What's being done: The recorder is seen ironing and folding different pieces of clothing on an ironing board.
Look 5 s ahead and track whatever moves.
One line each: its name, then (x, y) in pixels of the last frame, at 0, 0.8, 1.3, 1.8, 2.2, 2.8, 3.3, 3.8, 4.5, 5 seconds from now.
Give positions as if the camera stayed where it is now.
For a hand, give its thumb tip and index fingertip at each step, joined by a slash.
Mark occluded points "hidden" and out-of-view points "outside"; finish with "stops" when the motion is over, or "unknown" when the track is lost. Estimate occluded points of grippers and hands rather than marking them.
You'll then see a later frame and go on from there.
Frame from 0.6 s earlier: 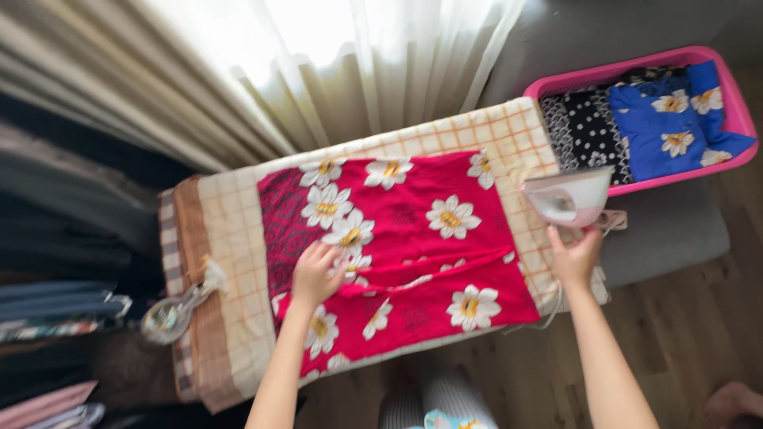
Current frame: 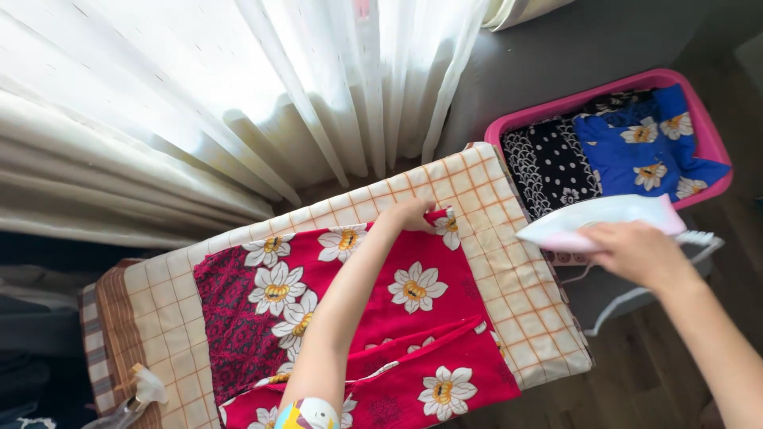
white and pink clothes iron: (602, 224) (407, 255) (404, 236) (378, 255) (366, 246) (383, 245) (255, 277) (247, 285) (238, 274) (359, 396)
left hand: (431, 234)/(429, 213) (315, 268)/(307, 256) (289, 251)/(283, 246) (257, 261)/(248, 255) (228, 263)/(225, 257) (217, 256)/(211, 257) (250, 312)/(243, 312) (253, 337)/(254, 333) (245, 352)/(243, 353) outside
right hand: (582, 258)/(575, 232) (387, 273)/(416, 261) (388, 239)/(418, 235) (360, 265)/(392, 256) (347, 246)/(379, 240) (373, 253)/(394, 235) (237, 293)/(268, 270) (226, 300)/(258, 277) (220, 280)/(250, 259) (364, 423)/(379, 390)

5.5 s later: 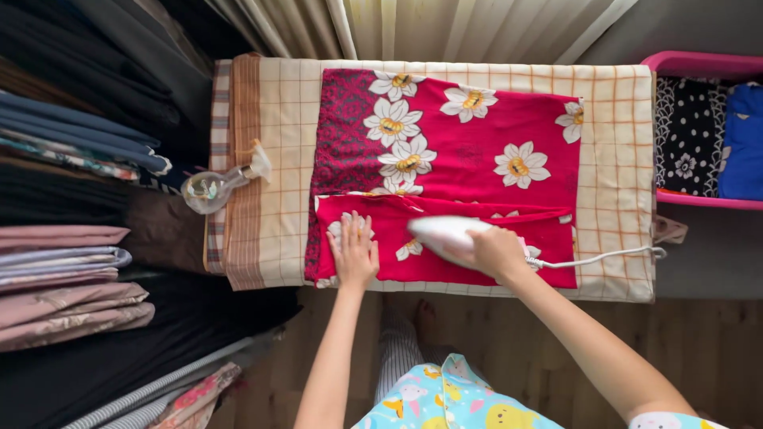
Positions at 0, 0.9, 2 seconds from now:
white and pink clothes iron: (461, 241) (485, 262) (385, 281)
left hand: (376, 243)/(367, 218) (405, 220)/(391, 207) (254, 192)/(226, 152)
right hand: (450, 259)/(474, 250) (473, 283)/(494, 270) (368, 306)/(393, 293)

